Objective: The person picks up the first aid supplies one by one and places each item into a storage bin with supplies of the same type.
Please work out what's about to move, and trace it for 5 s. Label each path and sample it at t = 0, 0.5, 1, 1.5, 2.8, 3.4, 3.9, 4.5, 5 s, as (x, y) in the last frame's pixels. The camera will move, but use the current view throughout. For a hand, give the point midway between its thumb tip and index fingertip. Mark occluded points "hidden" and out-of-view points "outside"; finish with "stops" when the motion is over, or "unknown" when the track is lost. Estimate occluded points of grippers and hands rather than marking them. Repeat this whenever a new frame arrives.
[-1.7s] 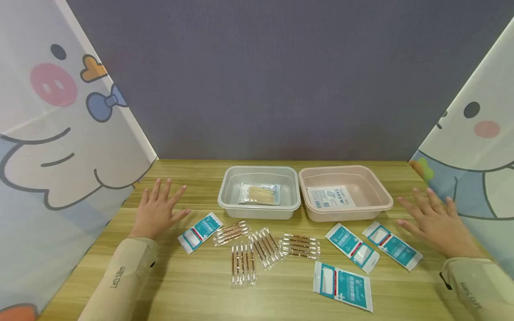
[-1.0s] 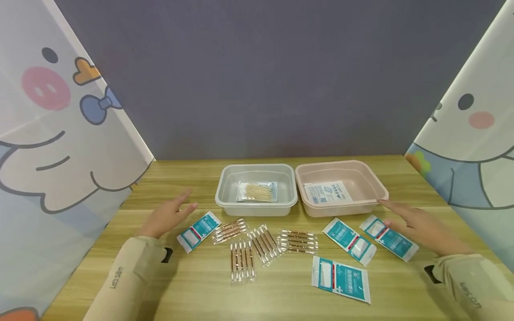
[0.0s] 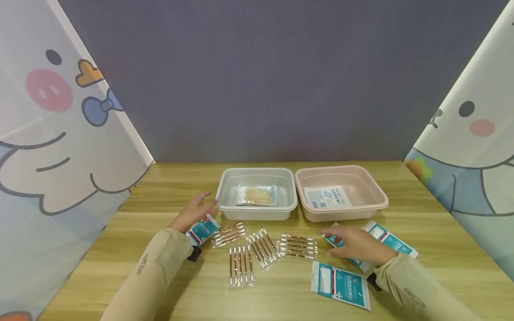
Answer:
clear pack of brown cotton swabs: (297, 246) (297, 246) (296, 245) (298, 248) (297, 241) (294, 235) (284, 221) (267, 191) (262, 180)
right hand: (324, 249) (307, 250) (302, 249) (302, 252) (301, 244) (300, 232) (291, 211) (276, 184) (270, 173)

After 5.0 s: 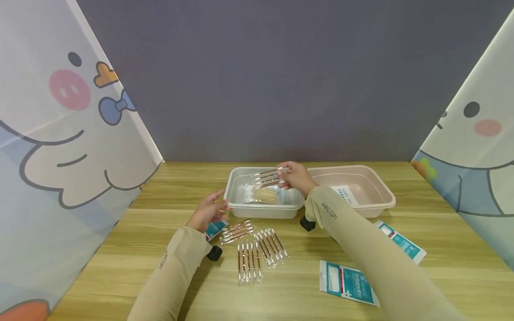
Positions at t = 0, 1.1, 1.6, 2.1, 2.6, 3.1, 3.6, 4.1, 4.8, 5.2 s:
clear pack of brown cotton swabs: (270, 178) (266, 182) (266, 190) (269, 195) stops
right hand: (277, 172) (269, 176) (271, 187) (278, 182) (271, 203) (274, 223) (277, 240) (279, 247) (277, 247) (281, 249)

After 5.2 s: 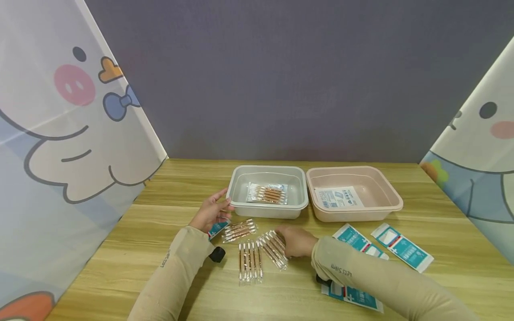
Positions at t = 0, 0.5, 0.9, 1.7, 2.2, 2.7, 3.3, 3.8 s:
clear pack of brown cotton swabs: (273, 249) (275, 254) (280, 256) (280, 258) (277, 236) (275, 212) (269, 194) (268, 191)
right hand: (283, 250) (286, 254) (290, 258) (286, 254) (284, 234) (283, 211) (278, 192) (275, 188)

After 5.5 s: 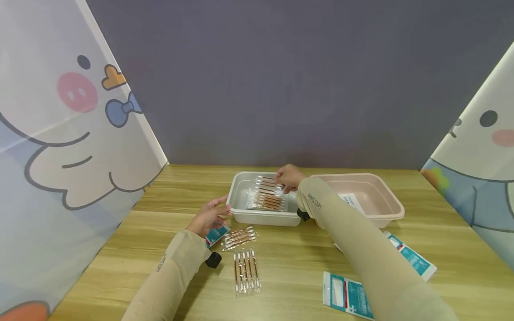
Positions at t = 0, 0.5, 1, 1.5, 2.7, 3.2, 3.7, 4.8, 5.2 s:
clear pack of brown cotton swabs: (269, 186) (271, 187) (270, 188) (272, 196) hidden (271, 200) stops
clear pack of brown cotton swabs: (247, 272) (247, 272) (247, 272) (247, 272) (247, 272) (247, 272) (247, 272) (253, 275) (268, 273)
right hand: (275, 183) (277, 184) (277, 184) (278, 186) (245, 222) (244, 249) (245, 266) (244, 282) (257, 281)

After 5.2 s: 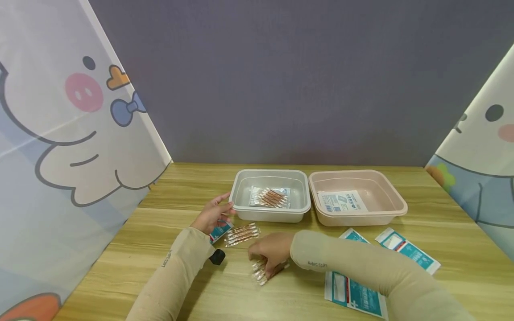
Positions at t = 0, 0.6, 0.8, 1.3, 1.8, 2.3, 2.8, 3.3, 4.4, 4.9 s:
clear pack of brown cotton swabs: (270, 268) (277, 260) (275, 247) (268, 230) (268, 217) (269, 207) (269, 206) (267, 198) (267, 188) (268, 189)
right hand: (259, 276) (272, 263) (268, 253) (260, 227) (258, 211) (260, 200) (261, 198) (260, 191) (261, 179) (260, 182)

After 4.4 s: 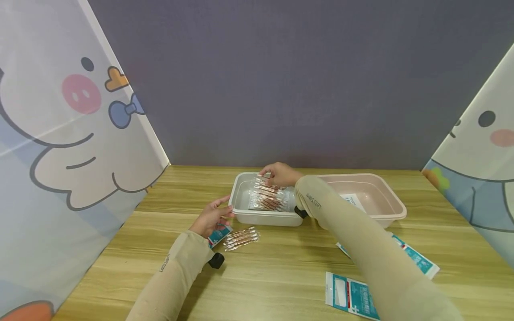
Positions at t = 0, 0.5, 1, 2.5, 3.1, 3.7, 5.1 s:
clear pack of brown cotton swabs: (267, 191) (268, 192) (270, 192) (271, 201) stops
clear pack of brown cotton swabs: (241, 239) (241, 239) (241, 239) (241, 239) (241, 239) (240, 240) (249, 251)
right hand: (261, 182) (260, 185) (264, 185) (252, 201) (241, 224) (238, 243) (252, 254)

